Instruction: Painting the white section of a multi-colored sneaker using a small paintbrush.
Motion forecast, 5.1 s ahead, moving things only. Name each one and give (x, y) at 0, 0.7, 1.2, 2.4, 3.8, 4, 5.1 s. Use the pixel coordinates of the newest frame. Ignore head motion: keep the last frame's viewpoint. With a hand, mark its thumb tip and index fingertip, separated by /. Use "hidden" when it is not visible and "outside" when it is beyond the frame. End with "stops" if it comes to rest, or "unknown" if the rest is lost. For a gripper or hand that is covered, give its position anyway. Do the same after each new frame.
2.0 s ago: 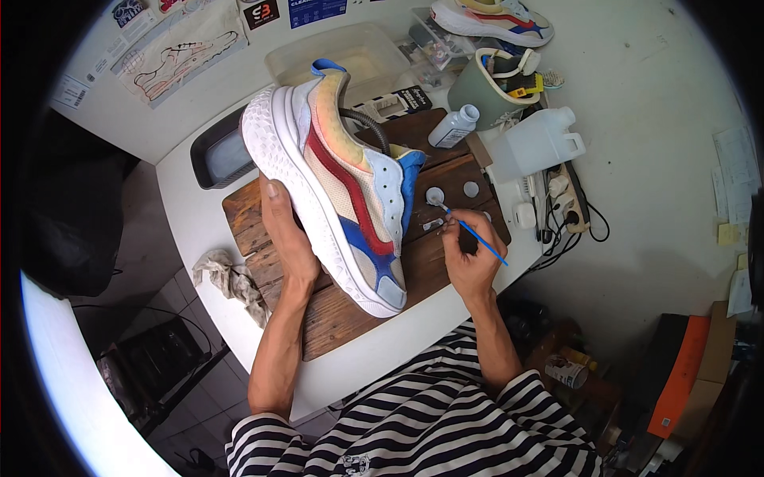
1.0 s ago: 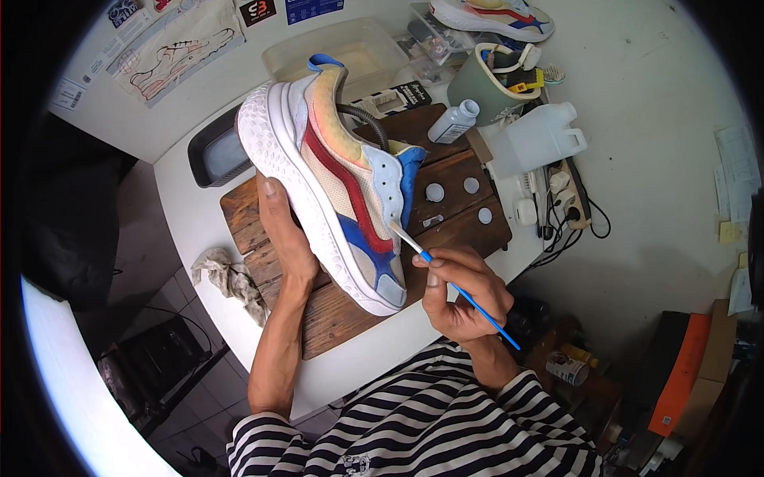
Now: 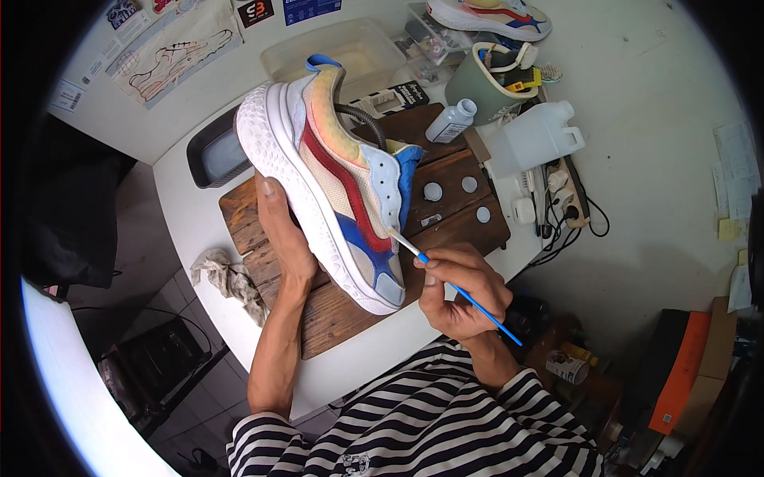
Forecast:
small blue paintbrush: (454, 286) (476, 218) (470, 277) (460, 282) (471, 229) (471, 226) (441, 294)
left hand: (256, 187)/(278, 165) (251, 188)/(276, 173) (256, 183)/(280, 163) (259, 182)/(280, 156) (261, 181)/(285, 156) (260, 181)/(283, 158) (265, 171)/(296, 155)
right hand: (433, 266)/(438, 260) (455, 214)/(459, 203) (450, 264)/(453, 256) (437, 268)/(441, 260) (454, 218)/(458, 207) (452, 217)/(456, 206) (420, 276)/(424, 269)

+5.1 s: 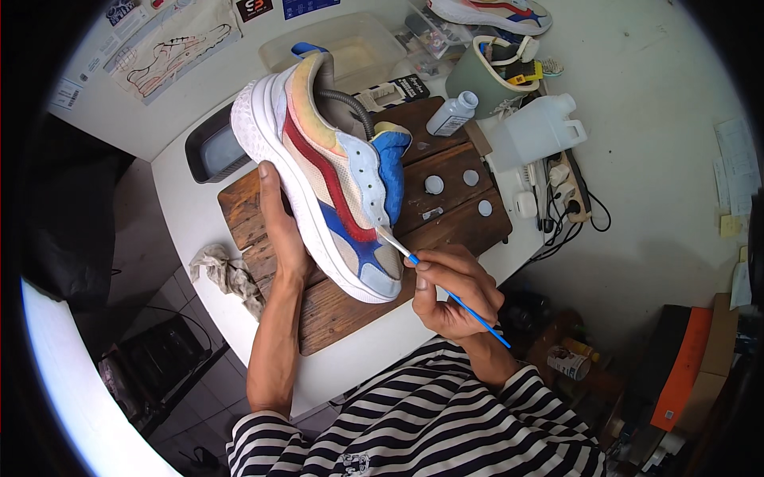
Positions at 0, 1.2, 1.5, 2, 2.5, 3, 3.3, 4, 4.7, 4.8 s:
small blue paintbrush: (443, 287) (446, 291) (447, 290) (481, 221) (482, 223) (450, 287) (451, 291) (447, 294) stops
right hand: (422, 269)/(426, 261) (423, 272)/(428, 264) (427, 273)/(431, 266) (459, 211)/(463, 201) (462, 213)/(468, 201) (429, 271)/(435, 264) (426, 273)/(432, 265) (424, 276)/(430, 267) (417, 280)/(422, 269) (417, 282)/(423, 272)

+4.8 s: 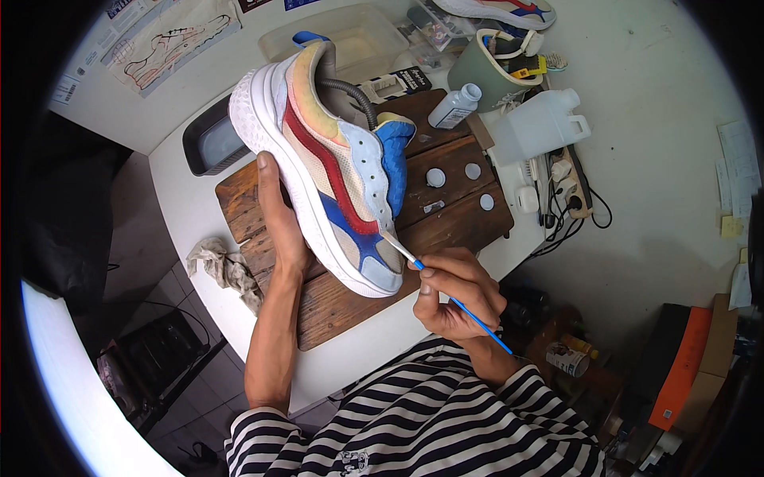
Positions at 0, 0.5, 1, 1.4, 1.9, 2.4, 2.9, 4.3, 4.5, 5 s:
small blue paintbrush: (445, 291) (441, 291) (446, 287) (448, 275) (447, 285) (448, 287) (446, 290) (446, 291) (450, 290) (453, 287)
right hand: (418, 277)/(424, 266) (416, 278)/(422, 268) (426, 273)/(432, 267) (426, 258)/(432, 250) (425, 264)/(431, 256) (426, 269)/(430, 261) (427, 275)/(428, 266) (426, 277)/(429, 269) (429, 276)/(431, 267) (432, 271)/(436, 265)

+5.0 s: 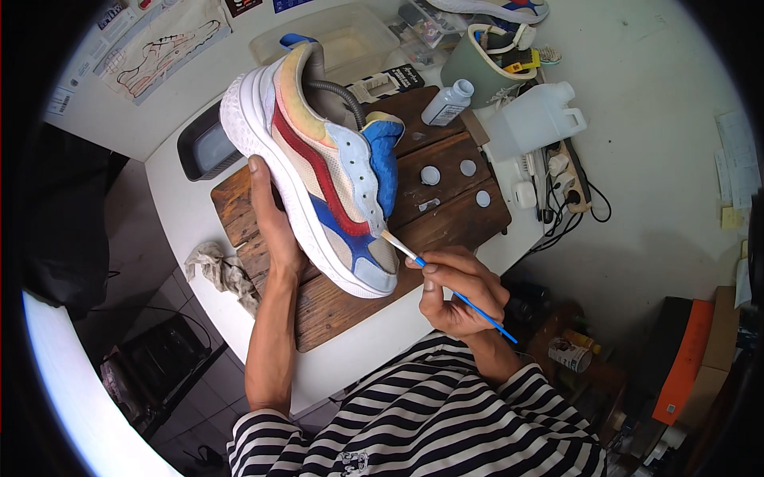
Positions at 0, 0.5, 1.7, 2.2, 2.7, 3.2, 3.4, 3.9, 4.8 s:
small blue paintbrush: (449, 286) (483, 209) (444, 276) stops
right hand: (427, 270)/(430, 264) (458, 200)/(463, 190) (423, 262)/(427, 252) (423, 260)/(427, 252) (418, 266)/(423, 254) (418, 264)/(423, 252) (415, 266)/(421, 253) (423, 261)/(427, 252) (423, 266)/(426, 258)

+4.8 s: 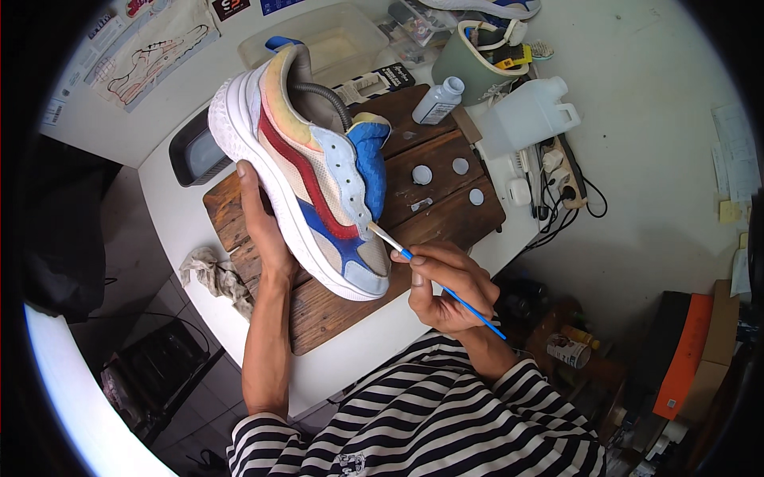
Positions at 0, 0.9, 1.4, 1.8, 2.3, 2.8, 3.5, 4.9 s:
small blue paintbrush: (436, 280) (441, 279) (434, 279) (435, 284) (437, 286) (435, 284) (437, 288) (441, 296)
right hand: (415, 267)/(418, 258) (414, 269)/(419, 258) (407, 265)/(410, 251) (406, 270)/(410, 256) (406, 272)/(411, 258) (405, 272)/(409, 259) (408, 274)/(412, 261) (423, 283)/(427, 275)

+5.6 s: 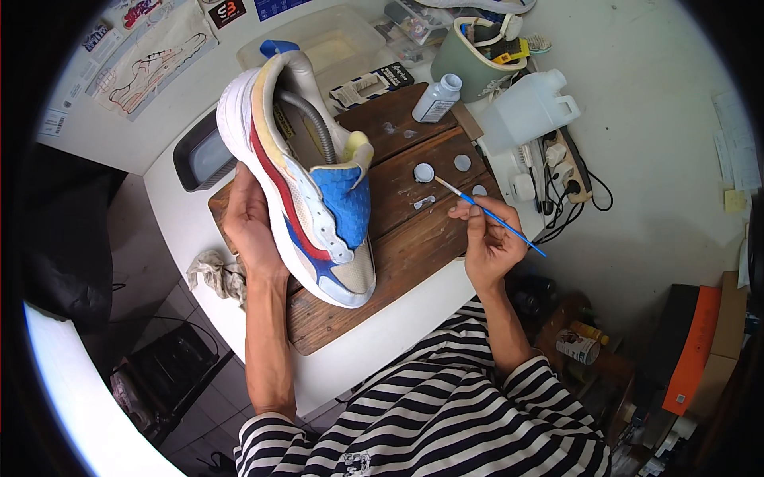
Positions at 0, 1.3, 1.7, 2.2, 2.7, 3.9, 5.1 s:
multi-colored sneaker with shoe tree: (303, 176) (328, 187) (338, 199) (342, 201) (341, 200) (355, 206) (394, 182)
small blue paintbrush: (489, 216) (482, 294) (473, 317) (466, 322) (470, 320) (551, 300) (566, 290)
left hand: (237, 172)/(262, 147) (256, 160)/(293, 145) (274, 161)/(315, 147) (278, 161)/(318, 149) (277, 162)/(317, 150) (290, 196)/(326, 173) (320, 178)/(355, 150)
right hand: (471, 208)/(476, 198) (470, 285)/(478, 269) (440, 318)/(456, 305) (433, 319)/(446, 308) (443, 314)/(451, 304) (523, 298)/(533, 286) (530, 281)/(542, 270)

